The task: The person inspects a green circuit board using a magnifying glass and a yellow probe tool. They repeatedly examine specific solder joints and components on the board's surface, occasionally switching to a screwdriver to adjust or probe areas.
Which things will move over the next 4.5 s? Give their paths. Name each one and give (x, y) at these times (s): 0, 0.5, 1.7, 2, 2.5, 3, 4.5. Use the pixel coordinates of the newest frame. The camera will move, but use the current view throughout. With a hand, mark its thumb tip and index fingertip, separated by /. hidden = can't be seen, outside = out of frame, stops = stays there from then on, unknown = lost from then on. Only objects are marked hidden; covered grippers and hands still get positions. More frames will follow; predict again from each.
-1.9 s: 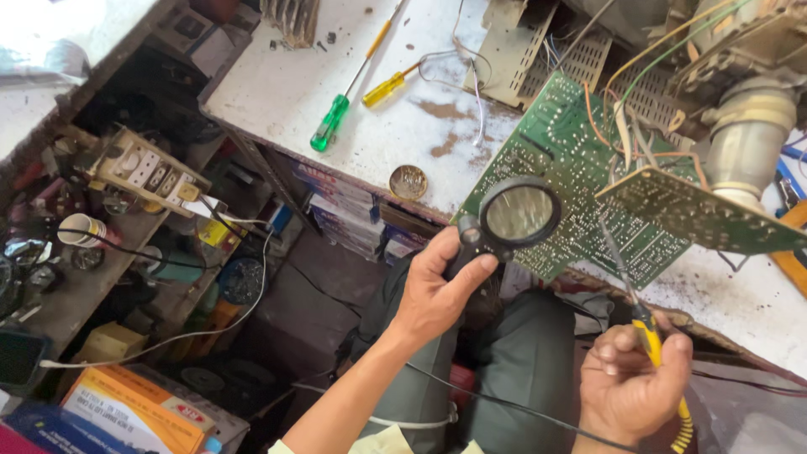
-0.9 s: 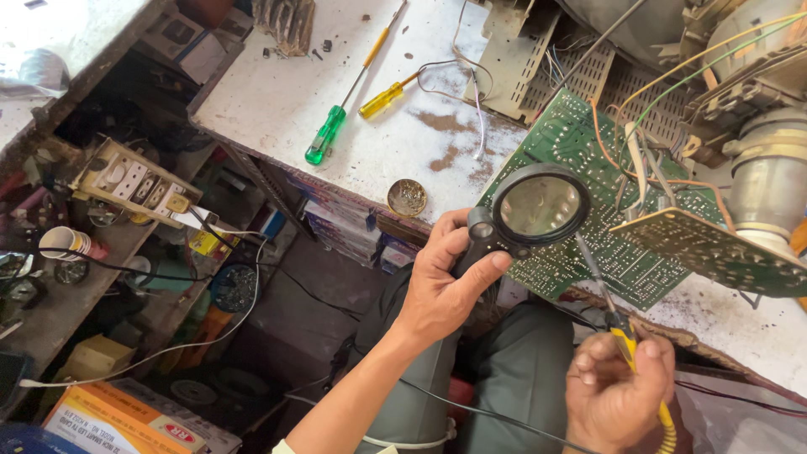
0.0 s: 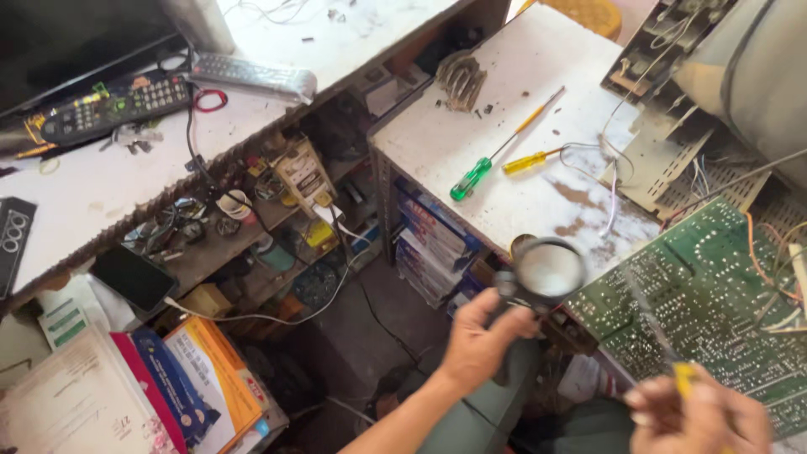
black magnifying glass: (540, 282) (416, 297) (666, 301) (666, 309) (669, 312) (670, 310) (668, 321)
yellow soldering iron: (685, 376) (597, 316) (760, 410) (746, 396) (745, 390) (743, 387) (775, 445)
left hand: (526, 310)/(531, 304) (413, 320)/(423, 321) (636, 339)/(634, 321) (635, 346)/(636, 322) (637, 349)/(636, 325) (638, 347)/(637, 323) (634, 357)/(637, 332)
right hand: (705, 380)/(692, 375) (608, 312)/(603, 313) (780, 421)/(774, 411) (768, 409)/(762, 396) (768, 401)/(762, 388) (764, 396)/(762, 388) outside

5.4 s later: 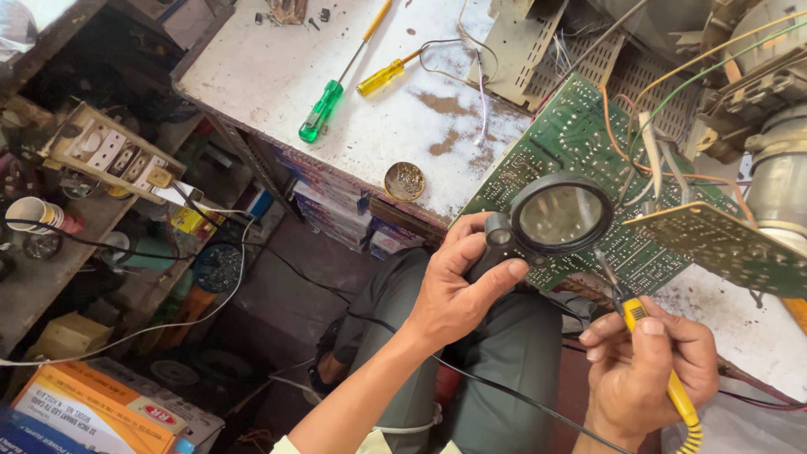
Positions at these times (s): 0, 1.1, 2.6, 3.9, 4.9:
black magnifying glass: (543, 226) (544, 223) (537, 276) (533, 295) (530, 295)
yellow soldering iron: (634, 313) (627, 311) (662, 373) (617, 367) (585, 350)
left hand: (521, 273)/(518, 252) (520, 267)/(520, 250) (519, 315)/(521, 296) (515, 335)/(519, 311) (512, 336)/(516, 312)
right hand: (655, 325)/(644, 319) (645, 327)/(633, 318) (680, 391)/(670, 382) (648, 378)/(622, 368) (610, 349)/(591, 341)

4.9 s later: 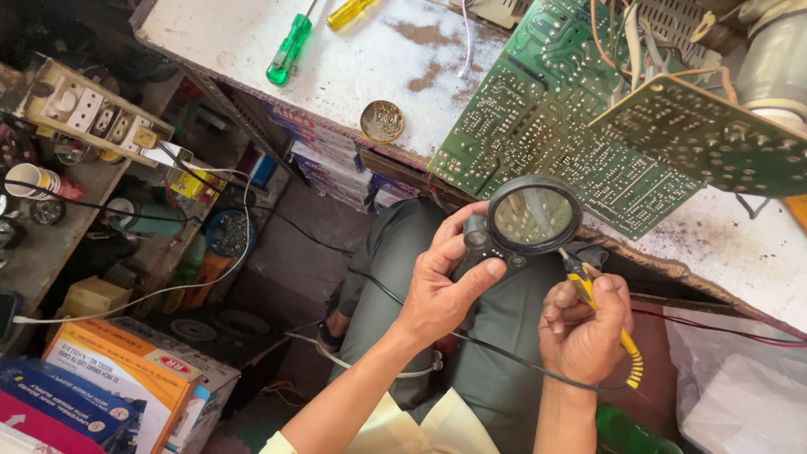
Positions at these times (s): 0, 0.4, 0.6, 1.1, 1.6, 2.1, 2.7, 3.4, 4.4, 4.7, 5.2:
black magnifying glass: (518, 227) (519, 227) (519, 228) (517, 226) (516, 226) (518, 225) (513, 226) (311, 234) (442, 213) (528, 211) (527, 219)
yellow soldering iron: (583, 285) (582, 288) (587, 290) (577, 294) (571, 292) (589, 295) (583, 292) (463, 179) (624, 262) (632, 293) (612, 290)
left hand: (500, 269)/(505, 246) (501, 269)/(506, 246) (503, 270)/(507, 246) (500, 269)/(504, 245) (498, 268)/(504, 243) (499, 267)/(504, 242) (492, 267)/(498, 243) (318, 261)/(329, 256) (434, 250)/(435, 233) (511, 252)/(511, 233) (511, 260)/(511, 238)
right hand: (609, 282)/(589, 276) (610, 283)/(588, 279) (613, 285)/(593, 281) (593, 302)/(586, 293) (583, 300)/(580, 288) (605, 303)/(598, 292) (603, 301)/(598, 293) (468, 170)/(467, 173) (659, 265)/(636, 262) (666, 301)/(643, 297) (641, 295)/(623, 288)

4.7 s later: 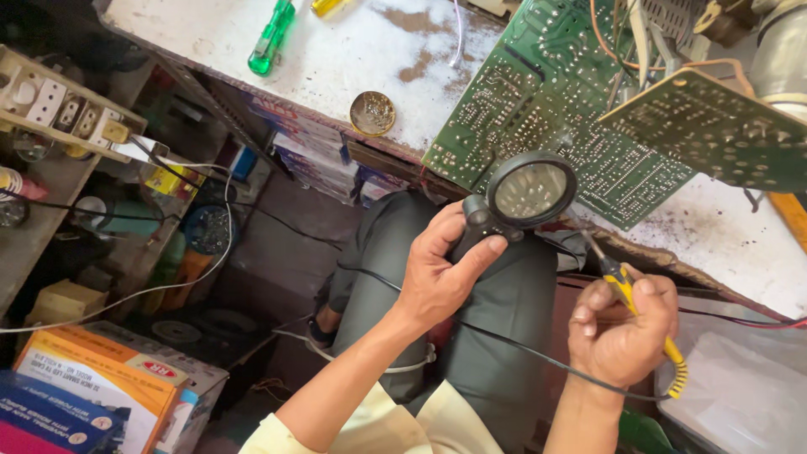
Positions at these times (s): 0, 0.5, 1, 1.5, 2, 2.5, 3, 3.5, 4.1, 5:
yellow soldering iron: (619, 281) (600, 279) (599, 279) (594, 279) (589, 274) (593, 279) (586, 275) (587, 276) (597, 281) (590, 284)
right hand: (653, 288)/(630, 285) (629, 283)/(611, 277) (622, 285)/(607, 277) (618, 284)/(604, 278) (611, 278)/(596, 271) (616, 285)/(601, 278) (608, 281)/(593, 277) (607, 283)/(596, 277) (619, 287)/(604, 281) (611, 291)/(597, 282)

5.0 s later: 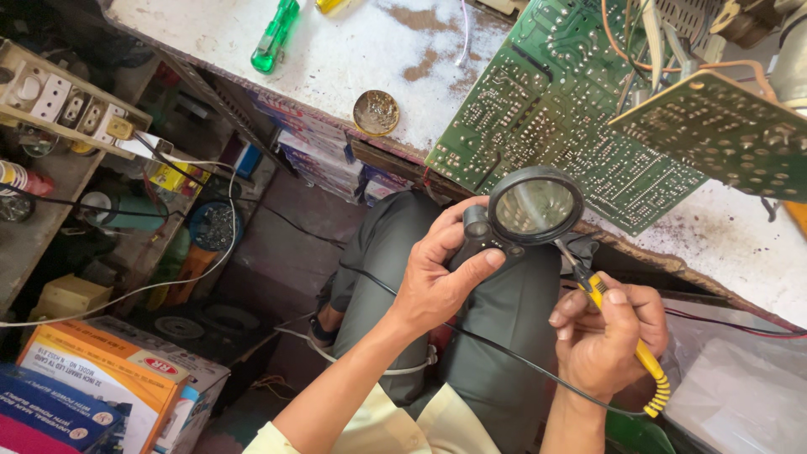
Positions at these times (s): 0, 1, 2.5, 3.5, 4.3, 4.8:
black magnifying glass: (518, 218) (522, 221) (526, 225) (527, 226) (528, 227) (419, 201)
yellow soldering iron: (596, 289) (620, 294) (601, 288) (598, 289) (600, 291) (572, 247)
left hand: (500, 260)/(502, 233) (501, 262)/(503, 238) (505, 265)/(509, 240) (505, 266)/(509, 242) (507, 267)/(511, 243) (413, 239)/(420, 229)
right hand: (617, 297)/(603, 287) (650, 302)/(627, 297) (629, 291)/(612, 287) (626, 284)/(611, 285) (627, 292)/(613, 286) (596, 249)/(579, 247)

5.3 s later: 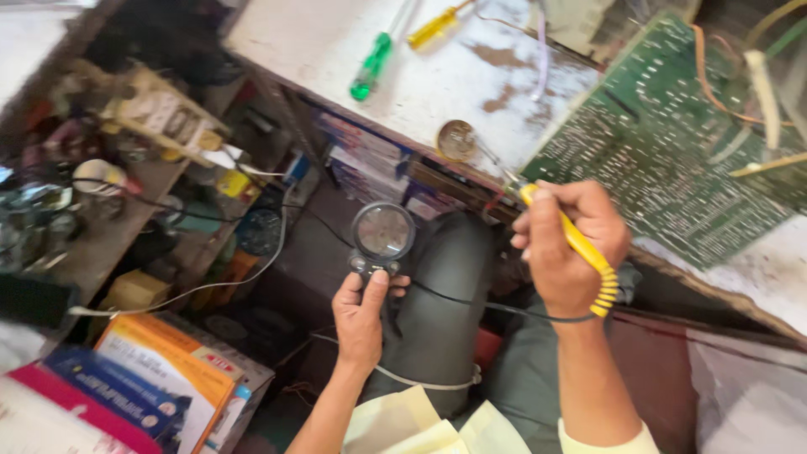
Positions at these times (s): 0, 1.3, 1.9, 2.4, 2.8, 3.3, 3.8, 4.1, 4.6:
black magnifying glass: (381, 246) (606, 255) (603, 255) (604, 256) (604, 257) (605, 259) (605, 260) (604, 261) (546, 245)
yellow soldering iron: (532, 197) (686, 329) (676, 323) (679, 327) (675, 324) (671, 332) (666, 337) (679, 340) (698, 356)
left hand: (380, 274)/(391, 270) (583, 293)/(584, 269) (580, 292)/(581, 270) (580, 292)/(581, 270) (580, 295)/(581, 273) (580, 295)/(582, 273) (580, 297)/(582, 273) (580, 296)/(583, 272) (531, 277)/(535, 274)
right hand: (541, 191)/(537, 195) (717, 331)/(698, 326) (708, 325)/(686, 321) (709, 329)/(690, 323) (708, 328)/(688, 324) (695, 339)/(680, 328) (693, 347)/(676, 339) (704, 350)/(684, 342) (733, 368)/(711, 354)

